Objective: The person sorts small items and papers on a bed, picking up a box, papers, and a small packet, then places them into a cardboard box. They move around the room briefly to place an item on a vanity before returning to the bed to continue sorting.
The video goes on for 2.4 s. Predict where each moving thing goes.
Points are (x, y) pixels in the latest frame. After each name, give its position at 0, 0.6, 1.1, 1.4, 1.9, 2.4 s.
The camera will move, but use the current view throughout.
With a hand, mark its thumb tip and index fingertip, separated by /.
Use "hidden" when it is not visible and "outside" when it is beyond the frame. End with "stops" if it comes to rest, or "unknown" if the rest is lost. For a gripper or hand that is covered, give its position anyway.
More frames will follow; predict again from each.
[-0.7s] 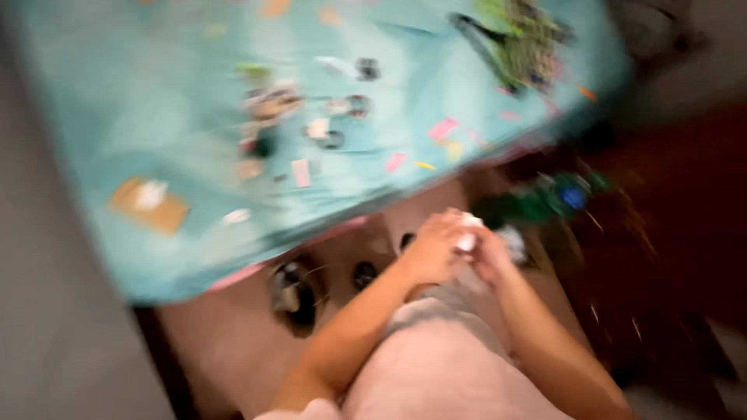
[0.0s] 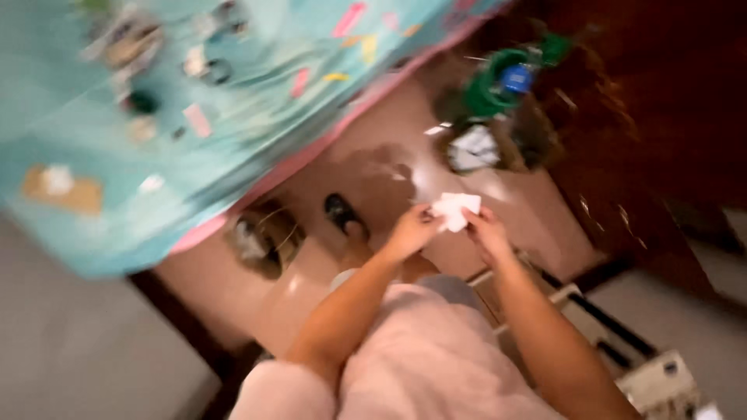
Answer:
small white papers: (456, 210) (390, 211) (319, 180) (269, 152) (236, 97) (218, 78)
left hand: (439, 219)/(434, 209) (379, 220)/(373, 209) (277, 211)/(273, 197) (205, 214)/(206, 203) (185, 214)/(185, 210) (177, 153)/(172, 154)
right hand: (463, 210)/(461, 206) (403, 204)/(399, 201) (330, 174)/(329, 174) (276, 145)/(278, 144) (240, 89)/(250, 83) (188, 115)/(202, 98)

